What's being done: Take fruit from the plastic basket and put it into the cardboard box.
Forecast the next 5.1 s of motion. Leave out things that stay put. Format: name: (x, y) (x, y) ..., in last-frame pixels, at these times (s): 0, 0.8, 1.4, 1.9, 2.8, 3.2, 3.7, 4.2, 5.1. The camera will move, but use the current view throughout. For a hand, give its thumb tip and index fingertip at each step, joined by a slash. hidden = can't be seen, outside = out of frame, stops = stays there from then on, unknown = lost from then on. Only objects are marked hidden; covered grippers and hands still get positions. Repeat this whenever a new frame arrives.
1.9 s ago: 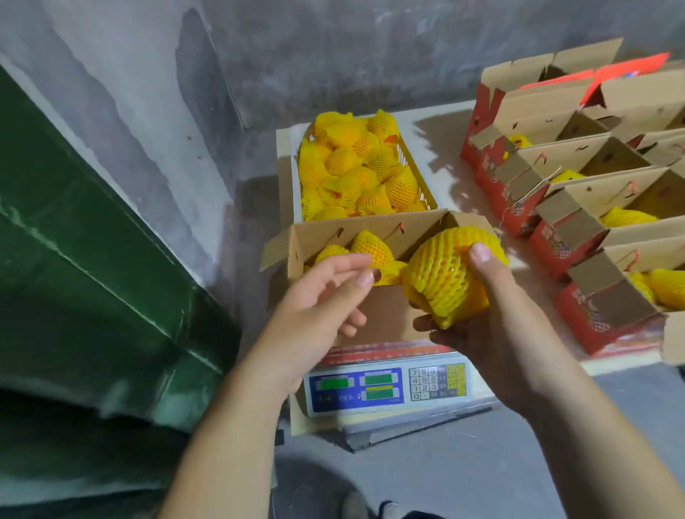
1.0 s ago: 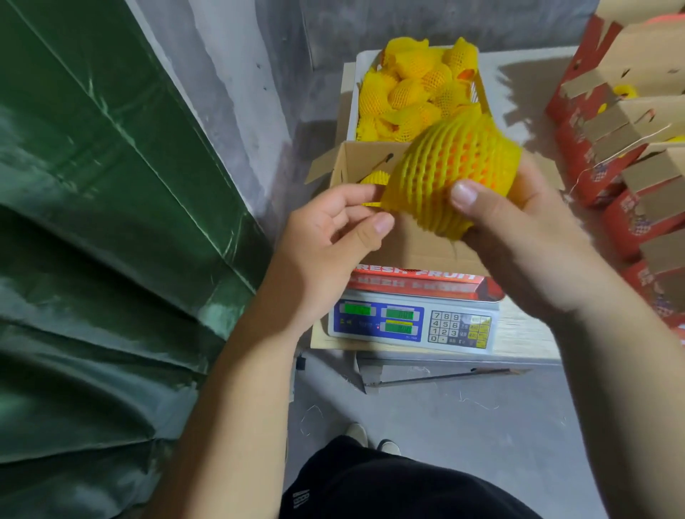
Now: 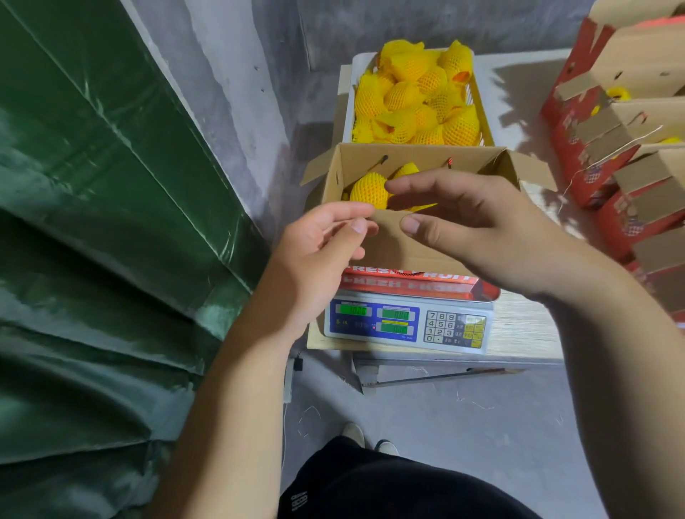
fruit in yellow foam net: hidden hidden hidden (396, 138) (383, 94) (368, 141) hidden hidden hidden
fruit in yellow foam net: hidden hidden hidden (454, 170) (470, 110) (555, 168) (492, 196) (425, 170) (456, 109)
left hand: (357, 216)/(373, 202) (377, 166)/(388, 154) (420, 88)/(420, 77) (416, 139)/(394, 117) (399, 67)/(377, 64) (384, 107)/(354, 115) (406, 175)/(415, 163) (384, 198)/(381, 171) (319, 228)/(340, 224)
right hand: (409, 221)/(391, 190) (401, 172)/(388, 147) (461, 136)/(462, 123) (435, 148)/(443, 158) (460, 90)/(476, 73) (567, 102)/(517, 108) (515, 147)/(474, 157) (476, 119)/(427, 134) (445, 76)/(463, 60)

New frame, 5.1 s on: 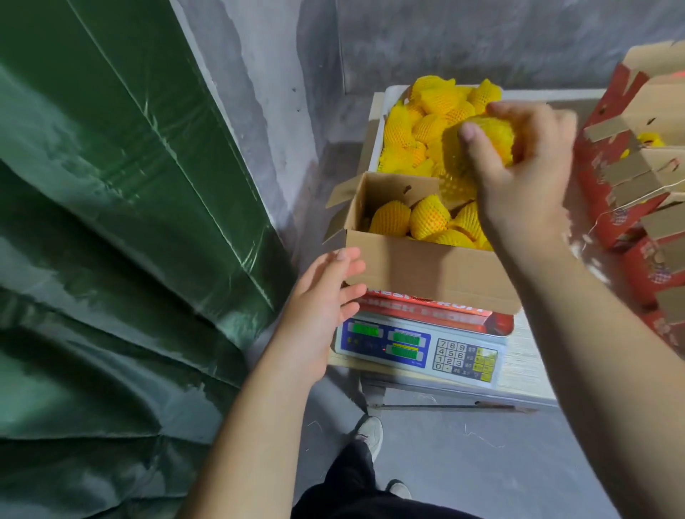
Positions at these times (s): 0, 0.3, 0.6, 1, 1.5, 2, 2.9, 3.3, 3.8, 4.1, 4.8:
fruit in yellow foam net: (478, 152) (481, 183) (484, 208) stops
fruit in yellow foam net: hidden hidden hidden hidden hidden (411, 163) (409, 174) (406, 148) (422, 198) hidden hidden
fruit in yellow foam net: hidden hidden hidden hidden hidden (453, 164) (451, 183) (450, 181) (493, 123) (482, 162) (435, 241)
left hand: (341, 253)/(360, 251) (341, 256)/(355, 248) (350, 257)/(358, 247) (354, 261)/(364, 250) (372, 139)/(383, 128) (422, 155)/(421, 151) (414, 187)/(410, 167) (411, 166)/(407, 127) (431, 208)/(419, 152) (428, 196)/(421, 158) (408, 250)/(403, 220)
right hand: (468, 129)/(486, 113) (459, 188)/(453, 176) (408, 229)/(401, 214) (415, 236)/(403, 227) (461, 151)/(452, 146) (455, 180)/(454, 167) (475, 200)/(453, 168) (463, 192)/(445, 164) (475, 112)/(491, 107) (471, 144)/(488, 130) (422, 204)/(430, 205)

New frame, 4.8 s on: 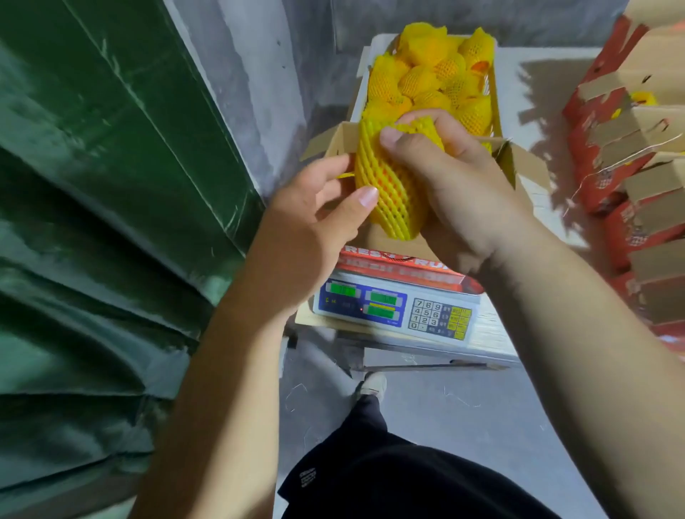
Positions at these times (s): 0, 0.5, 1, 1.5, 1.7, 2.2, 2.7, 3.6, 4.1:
open cardboard fruit box with side flaps: (423, 203) (423, 203) (423, 203) (423, 203) (423, 203) (423, 203) (423, 203) (409, 219) (408, 232)
fruit in yellow foam net: (396, 177) (377, 192) (357, 139) (349, 141) (349, 141) (351, 137) (343, 150) (361, 158) (386, 83)
left hand: (369, 188)/(366, 158) (354, 200)/(355, 184) (310, 198)/(319, 178) (309, 203)/(318, 184) (312, 207)/(321, 190) (306, 139)/(316, 123) (341, 162)/(335, 140) (349, 185)/(366, 130) (389, 97)/(389, 67)
right hand: (383, 136)/(392, 138) (362, 194)/(374, 165) (359, 173)/(364, 108) (356, 181)/(355, 151) (361, 180)/(361, 152) (353, 153)/(355, 106) (336, 162)/(345, 140) (499, 191)/(495, 207) (484, 119)/(504, 98)

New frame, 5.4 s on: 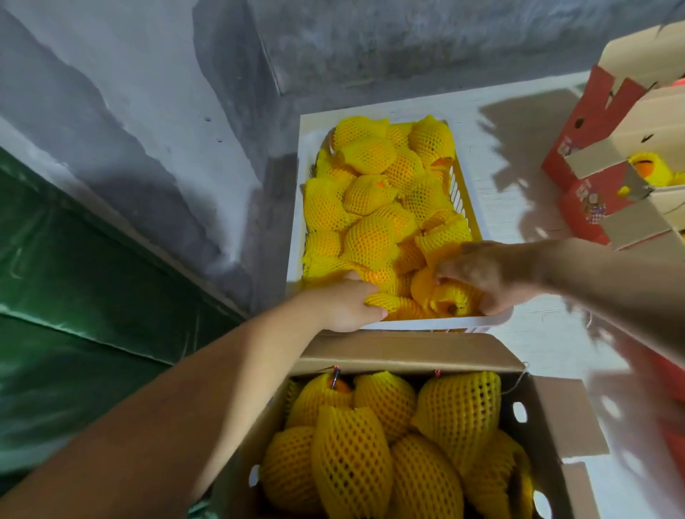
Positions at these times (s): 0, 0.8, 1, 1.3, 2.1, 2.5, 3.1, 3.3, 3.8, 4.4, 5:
fruit in yellow foam net: (444, 240) (444, 240) (443, 244) (442, 246) (440, 252) (440, 252) (439, 250) (437, 249) (396, 319) (322, 344) (292, 411)
fruit in yellow foam net: hidden hidden (385, 270) (392, 263) (341, 279) (351, 284) (353, 279) (341, 255) (337, 367) hidden hidden
left hand: (385, 308)/(377, 282) (372, 314)/(382, 284) (362, 314)/(377, 286) (401, 283)/(382, 233) (322, 296)/(334, 247) (320, 288)/(351, 255) (370, 302)/(360, 272) (362, 275)/(350, 229) (357, 306)/(390, 279) (176, 498)/(200, 482) outside
right hand: (477, 312)/(433, 285) (427, 286)/(428, 254) (465, 261)/(439, 219) (446, 274)/(441, 230) (428, 279)/(435, 230) (437, 284)/(438, 233) (434, 280)/(440, 229) (427, 279)/(432, 218) (356, 348)/(362, 304) (249, 419)/(295, 360) outside

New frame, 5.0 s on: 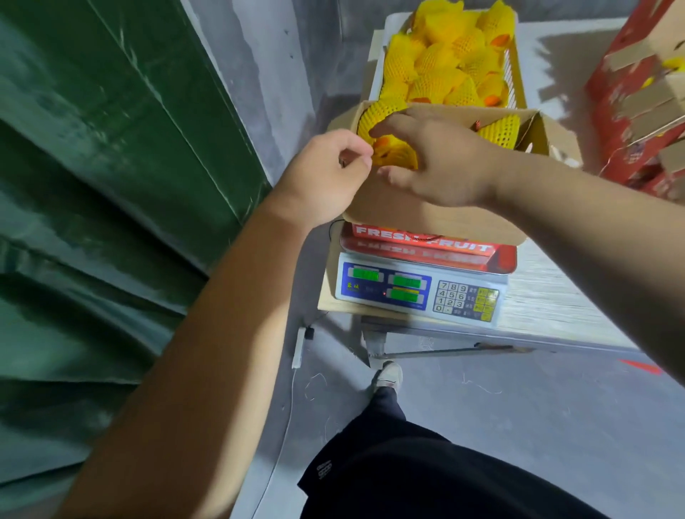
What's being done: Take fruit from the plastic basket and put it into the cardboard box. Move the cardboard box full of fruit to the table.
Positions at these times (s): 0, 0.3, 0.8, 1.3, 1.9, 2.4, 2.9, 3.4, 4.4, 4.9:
open cardboard fruit box with side flaps: (444, 187) (444, 187) (444, 187) (441, 189) (521, 186) outside outside outside outside outside
fruit in yellow foam net: (383, 123) outside stops
left hand: (366, 155)/(374, 150) (362, 160)/(371, 156) (355, 134)/(362, 121) (361, 154)/(365, 136) (447, 106)/(466, 112) outside outside outside outside outside
right hand: (382, 170)/(380, 131) (392, 160)/(388, 117) (405, 142)/(402, 108) (524, 172)/(519, 187) outside/(661, 176) outside unknown

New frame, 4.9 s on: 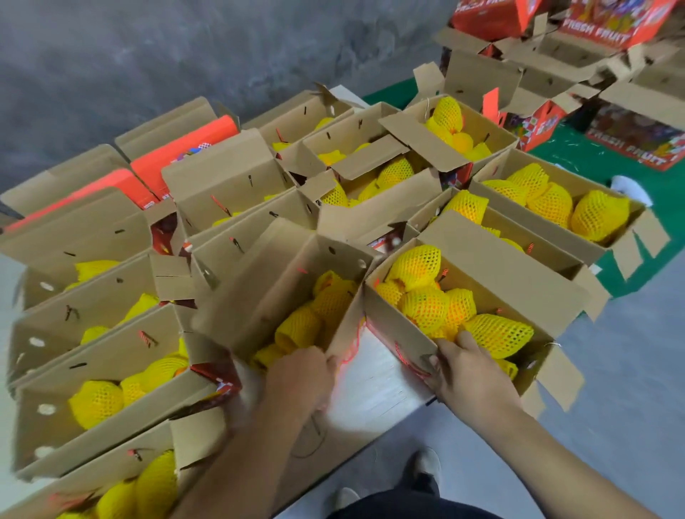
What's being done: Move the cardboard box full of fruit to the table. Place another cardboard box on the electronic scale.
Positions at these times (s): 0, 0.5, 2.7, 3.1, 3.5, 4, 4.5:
open cardboard fruit box with side flaps: (460, 316) (438, 309) hidden hidden hidden hidden hidden
open cardboard fruit box: (294, 305) (313, 366) outside hidden outside outside outside
left hand: (335, 351)/(316, 373) (384, 432)/(361, 447) outside unknown
right hand: (431, 358)/(438, 359) (382, 337)/(387, 339) unknown

